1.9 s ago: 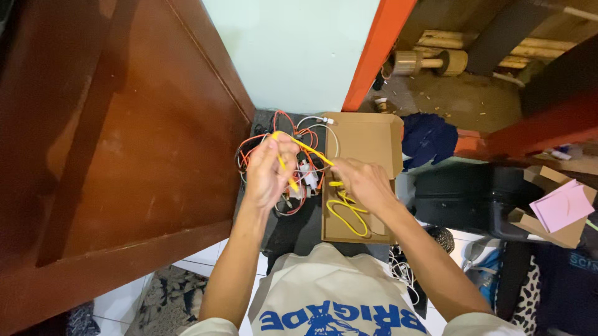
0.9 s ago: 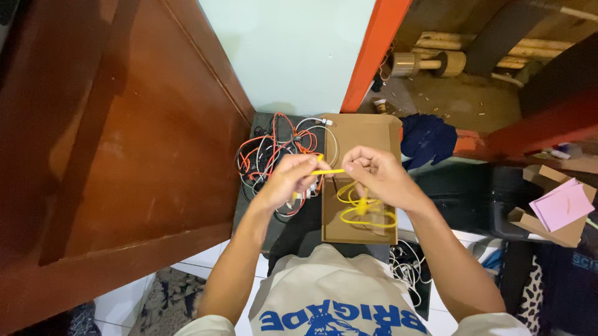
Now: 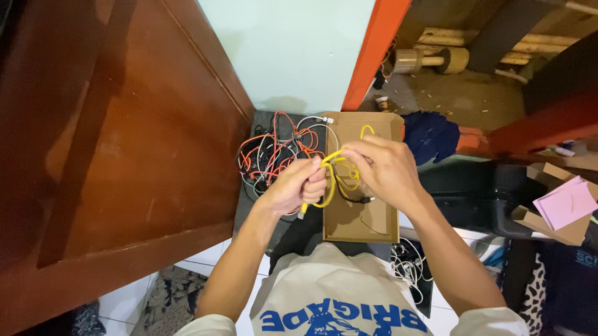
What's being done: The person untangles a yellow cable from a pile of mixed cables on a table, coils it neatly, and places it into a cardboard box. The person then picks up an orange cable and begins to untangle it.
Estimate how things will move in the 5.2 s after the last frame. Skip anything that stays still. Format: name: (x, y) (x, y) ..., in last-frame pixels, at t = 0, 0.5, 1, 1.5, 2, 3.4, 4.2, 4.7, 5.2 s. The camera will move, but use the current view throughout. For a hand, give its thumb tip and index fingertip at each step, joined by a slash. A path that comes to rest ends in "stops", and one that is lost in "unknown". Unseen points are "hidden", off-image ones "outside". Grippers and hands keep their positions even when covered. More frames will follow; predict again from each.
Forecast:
yellow ethernet cable: (332, 166) (319, 167) (324, 161) (321, 156) (312, 143) (308, 163) (306, 154) (276, 159) (296, 160)
left hand: (318, 158)/(307, 181) (277, 143)/(281, 167) (289, 143)/(294, 166) (301, 145)/(307, 163) (285, 134)/(294, 153) (252, 131)/(267, 145) (257, 139)/(275, 154) (197, 125)/(218, 130) (232, 131)/(252, 142)
right hand: (347, 154)/(345, 150) (361, 147)/(359, 141) (336, 160)/(325, 163) (325, 174)/(323, 167) (322, 173)/(318, 154) (354, 168)/(350, 157) (310, 172)/(314, 147) (333, 228)/(343, 222) (354, 188)/(356, 179)

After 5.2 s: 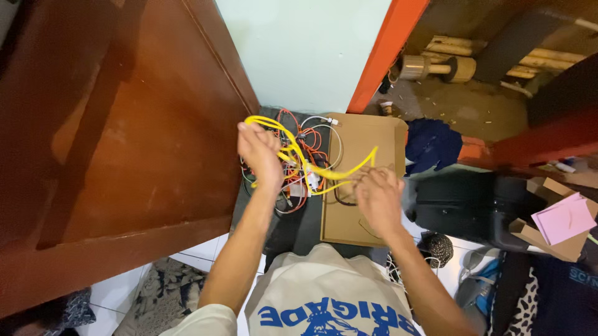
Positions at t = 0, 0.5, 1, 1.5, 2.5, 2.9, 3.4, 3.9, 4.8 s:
yellow ethernet cable: (301, 158) (316, 162) (298, 159) (293, 151) (309, 146) (289, 154) (297, 155) (317, 157) (328, 156)
left hand: (239, 125)/(259, 137) (267, 134)/(285, 152) (228, 116)/(250, 128) (205, 111)/(227, 118) (260, 136)/(280, 147) (203, 124)/(226, 128) (247, 130)/(264, 143) (286, 138)/(297, 155) (286, 141)/(300, 153)
right hand: (357, 189)/(360, 180) (317, 172)/(309, 166) (323, 197)/(318, 200) (364, 204)/(363, 211) (314, 165)/(316, 155) (355, 178)/(349, 179) (322, 201)/(321, 206) (313, 191)/(314, 190) (310, 197)/(310, 192)

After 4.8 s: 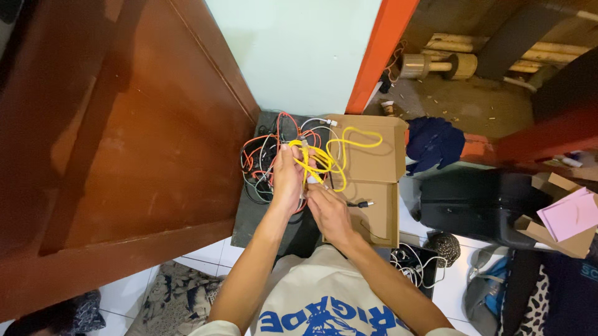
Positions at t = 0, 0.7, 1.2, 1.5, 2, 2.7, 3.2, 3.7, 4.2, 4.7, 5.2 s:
yellow ethernet cable: (325, 159) (320, 176) (317, 177) (324, 170) (326, 176) (328, 186) (324, 170) (333, 177) (331, 178) (328, 166) (323, 165)
left hand: (283, 145)/(297, 157) (309, 153)/(315, 169) (311, 152)/(317, 167) (309, 152)/(320, 166) (307, 156)/(311, 175) (307, 148)/(309, 169) (306, 160)/(306, 179) (320, 157)/(315, 180) (316, 152)/(312, 174) (308, 144)/(308, 166) (305, 149)/(311, 167)
right hand: (308, 200)/(308, 195) (325, 160)/(327, 159) (322, 167)/(327, 162) (344, 148)/(342, 150) (426, 111)/(422, 112) (330, 172)/(325, 170) (433, 98)/(426, 96) (363, 151)/(353, 137) (347, 170)/(342, 159) (306, 202)/(322, 149) (307, 198)/(320, 151)

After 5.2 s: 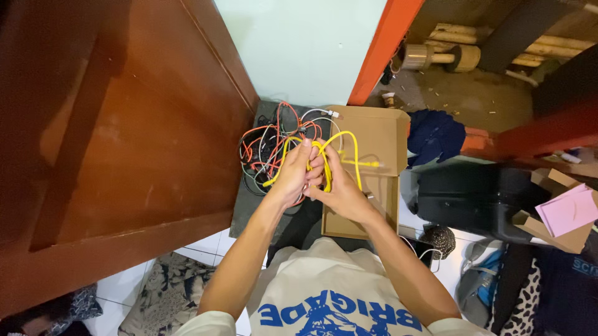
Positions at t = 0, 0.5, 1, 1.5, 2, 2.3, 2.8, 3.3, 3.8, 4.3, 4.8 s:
yellow ethernet cable: (324, 157) (328, 151) (328, 168) (325, 154) (323, 162) (326, 166) (326, 172) (325, 172) (323, 177) (320, 168) (328, 166)
left hand: (306, 140)/(311, 159) (319, 147)/(322, 164) (298, 148)/(304, 167) (306, 146)/(323, 155) (300, 147)/(309, 163) (299, 143)/(308, 159) (305, 143)/(310, 161) (308, 156)/(310, 173) (308, 150)/(309, 168) (296, 150)/(299, 170) (303, 145)/(306, 165)
right hand: (307, 191)/(321, 143) (337, 148)/(336, 146) (398, 107)/(389, 108) (323, 159)/(313, 144) (313, 192)/(309, 143) (315, 186)/(315, 142) (325, 150)/(320, 136) (400, 102)/(395, 104) (329, 157)/(319, 143) (391, 105)/(382, 103) (333, 144)/(328, 142)

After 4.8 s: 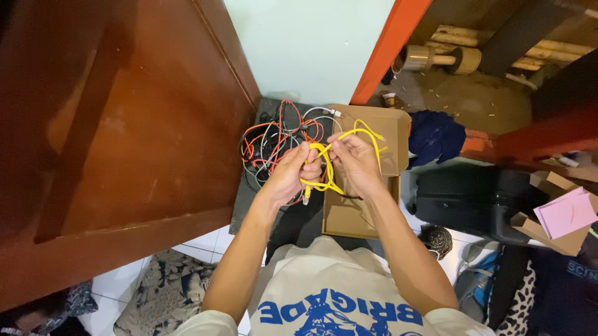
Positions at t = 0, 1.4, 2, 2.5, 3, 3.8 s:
yellow ethernet cable: (329, 163) (328, 150) (324, 149) (328, 149) (323, 150) (321, 154)
left hand: (305, 142)/(307, 162) (307, 137)/(308, 163) (302, 128)/(308, 151) (312, 139)/(314, 156) (307, 138)/(318, 156) (294, 134)/(308, 137)
right hand: (334, 142)/(329, 139) (365, 116)/(351, 110) (332, 158)/(320, 167) (354, 161)/(335, 169) (357, 151)/(340, 160) (353, 146)/(330, 152)

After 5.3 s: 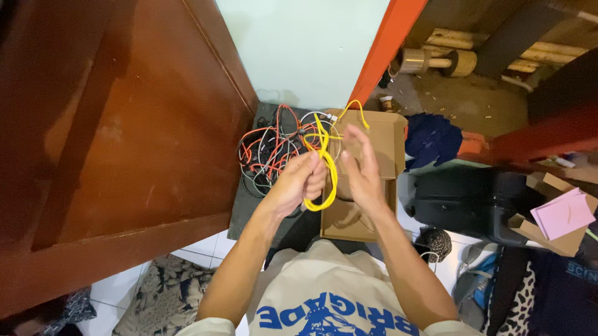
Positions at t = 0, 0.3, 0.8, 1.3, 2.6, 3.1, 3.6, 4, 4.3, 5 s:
yellow ethernet cable: (327, 161) (326, 167) (274, 149) (296, 157) (319, 157) (319, 160) (314, 168) (292, 162) (282, 146) (296, 153)
left hand: (314, 152)/(311, 173) (305, 154)/(315, 173) (220, 119)/(236, 134) (264, 134)/(271, 146) (306, 147)/(320, 152) (311, 148)/(317, 160) (280, 137)/(278, 157) (248, 138)/(243, 158) (227, 131)/(226, 152) (252, 129)/(262, 153)
right hand: (345, 153)/(348, 131) (326, 150)/(322, 148) (337, 171)/(332, 179) (360, 157)/(349, 165) (317, 182)/(334, 147) (314, 182)/(326, 155) (381, 156)/(379, 159) (466, 132)/(462, 143) (450, 136)/(452, 143) (377, 160)/(370, 166)

